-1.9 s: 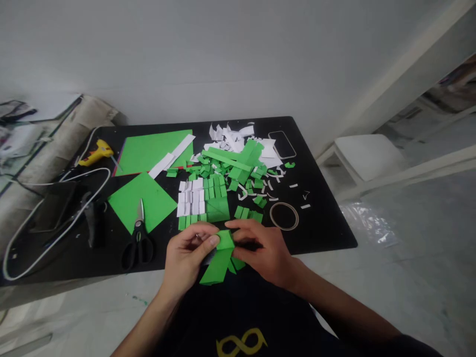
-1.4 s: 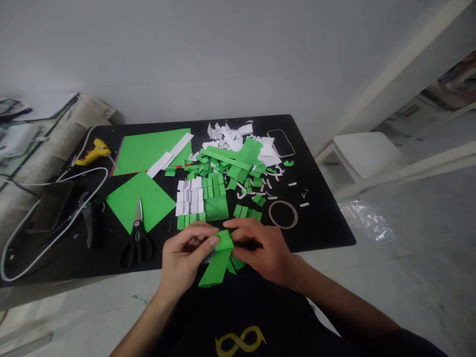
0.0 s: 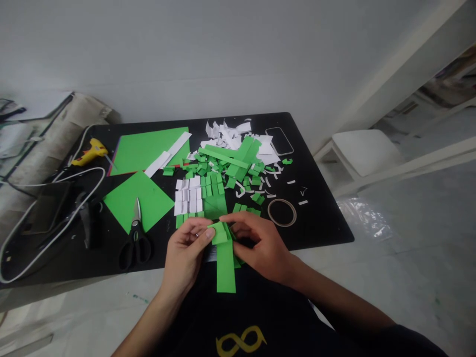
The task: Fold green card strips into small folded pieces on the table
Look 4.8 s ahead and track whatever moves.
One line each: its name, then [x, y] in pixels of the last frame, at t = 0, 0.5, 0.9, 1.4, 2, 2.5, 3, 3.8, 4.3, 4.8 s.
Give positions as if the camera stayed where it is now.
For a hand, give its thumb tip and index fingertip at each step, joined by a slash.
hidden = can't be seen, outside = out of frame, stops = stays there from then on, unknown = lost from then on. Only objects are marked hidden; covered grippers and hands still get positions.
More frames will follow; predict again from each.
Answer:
long green card strip: [225, 260] [223, 252] [232, 249] [219, 246] [222, 251] [226, 253] [228, 261] [232, 271] [228, 255] [228, 247]
small folded green card piece: [218, 233] [198, 225] [209, 232] [219, 227] [221, 229] [222, 231] [224, 235] [222, 234] [221, 233] [230, 227]
left hand: [214, 229]/[209, 224] [195, 222]/[190, 217] [206, 229]/[199, 223] [216, 226]/[209, 225] [221, 233]/[213, 227] [220, 235]/[213, 234] [217, 232]/[215, 232] [215, 236]/[220, 239] [211, 222]/[210, 225] [211, 220]/[208, 223]
right hand: [231, 243]/[217, 221] [227, 235]/[229, 230] [225, 233]/[229, 226] [227, 230]/[220, 226] [220, 237]/[222, 234] [222, 238]/[223, 232] [225, 235]/[228, 230] [228, 234]/[226, 235] [231, 230]/[233, 226] [230, 223]/[236, 218]

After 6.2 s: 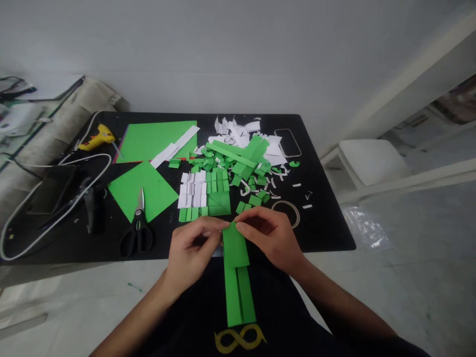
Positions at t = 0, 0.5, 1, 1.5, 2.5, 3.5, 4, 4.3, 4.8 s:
long green card strip: [237, 265] [228, 251] [225, 250] [226, 248] [222, 255] [225, 246] [227, 252] [228, 252] [229, 232]
left hand: [218, 228]/[228, 229] [226, 226]/[228, 225] [228, 229]/[227, 223] [230, 232]/[232, 231] [228, 228]/[229, 226] [219, 214]/[222, 225] [228, 224]/[223, 218] [222, 224]/[222, 225] [225, 229]/[226, 222]

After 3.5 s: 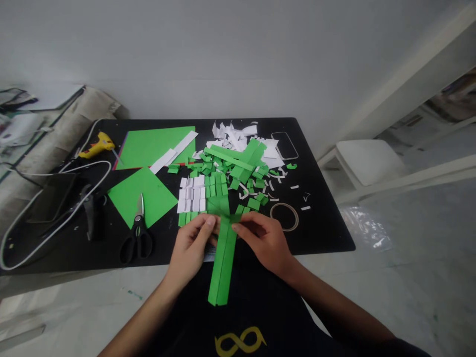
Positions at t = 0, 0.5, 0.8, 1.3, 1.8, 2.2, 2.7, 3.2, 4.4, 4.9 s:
long green card strip: [225, 250] [226, 256] [227, 256] [228, 236] [229, 233] [231, 232] [225, 245] [224, 249] [219, 259] [219, 260]
left hand: [218, 218]/[221, 229] [227, 228]/[222, 222] [221, 228]/[221, 229] [224, 232]/[225, 226] [222, 231]/[225, 229] [220, 228]/[224, 227] [228, 232]/[228, 228] [230, 234]/[230, 235] [228, 227]/[227, 230] [227, 225]/[227, 230]

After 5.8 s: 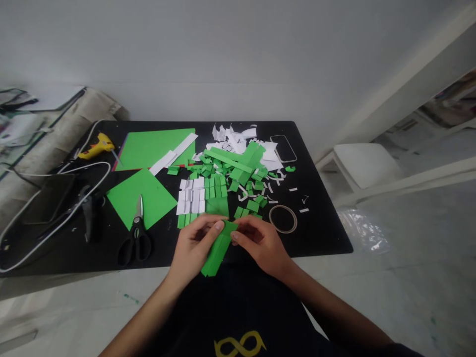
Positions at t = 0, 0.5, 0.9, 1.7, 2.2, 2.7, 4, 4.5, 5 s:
long green card strip: [219, 248] [227, 229] [217, 234] [211, 233] [233, 238] [227, 231] [235, 206] [235, 209] [232, 213]
small folded green card piece: [253, 206] [253, 206] [253, 206] [255, 208] [233, 224] [224, 211] [228, 216] [230, 218] [230, 221]
left hand: [223, 222]/[226, 221] [219, 233]/[217, 228] [210, 234]/[205, 225] [200, 217]/[194, 204] [224, 221]/[230, 233] [219, 213]/[218, 225] [223, 219]/[218, 222] [225, 220]/[220, 223] [226, 223]/[222, 220]
right hand: [230, 234]/[231, 227] [254, 219]/[252, 207] [254, 213]/[248, 199] [256, 205]/[255, 205] [243, 226]/[244, 232] [230, 242]/[229, 225] [229, 225]/[228, 220] [232, 220]/[226, 220] [227, 231]/[222, 223]

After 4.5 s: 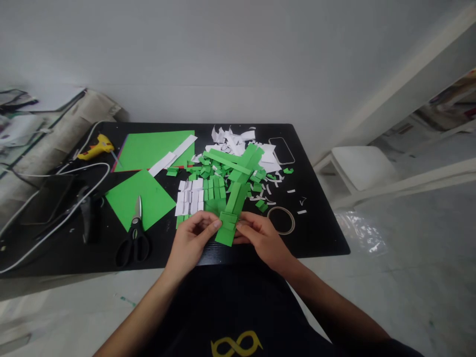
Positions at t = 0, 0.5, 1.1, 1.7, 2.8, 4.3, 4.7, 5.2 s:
long green card strip: [233, 210] [230, 214] [230, 219] [228, 220] [228, 220] [230, 228] [230, 239] [232, 247]
small folded green card piece: [228, 219] [228, 222] [230, 228] [228, 229] [228, 229] [229, 232] hidden hidden
left hand: [223, 221]/[218, 224] [224, 225]/[220, 222] [227, 231]/[222, 228] [223, 227]/[221, 228] [222, 227]/[222, 227] [224, 230]/[222, 229] [223, 229]/[223, 230] [222, 232]/[226, 231]
right hand: [230, 221]/[224, 221] [225, 232]/[221, 225] [227, 226]/[232, 229] [225, 228]/[231, 226] [226, 235]/[231, 224] [225, 232]/[234, 235] [229, 232]/[232, 228] [233, 230]/[232, 230]

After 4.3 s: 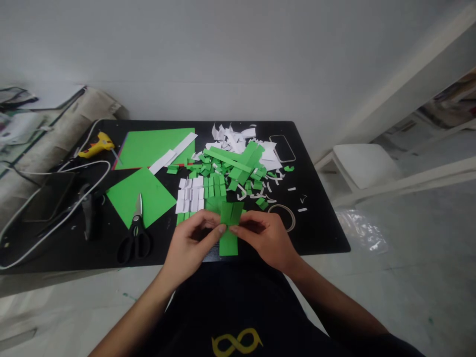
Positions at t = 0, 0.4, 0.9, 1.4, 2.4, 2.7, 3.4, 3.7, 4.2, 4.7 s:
long green card strip: [230, 225] [231, 236] [232, 244] [233, 245] [231, 226] [230, 222] [228, 217] [229, 218] [229, 218] [229, 214]
right hand: [225, 229]/[234, 232] [229, 229]/[232, 225] [233, 227]/[232, 228] [234, 229]/[231, 228] [233, 227]/[238, 227] [233, 228]/[233, 227] [234, 227]/[231, 223] [234, 226]/[231, 223] [238, 228]/[229, 224] [234, 223]/[236, 218]

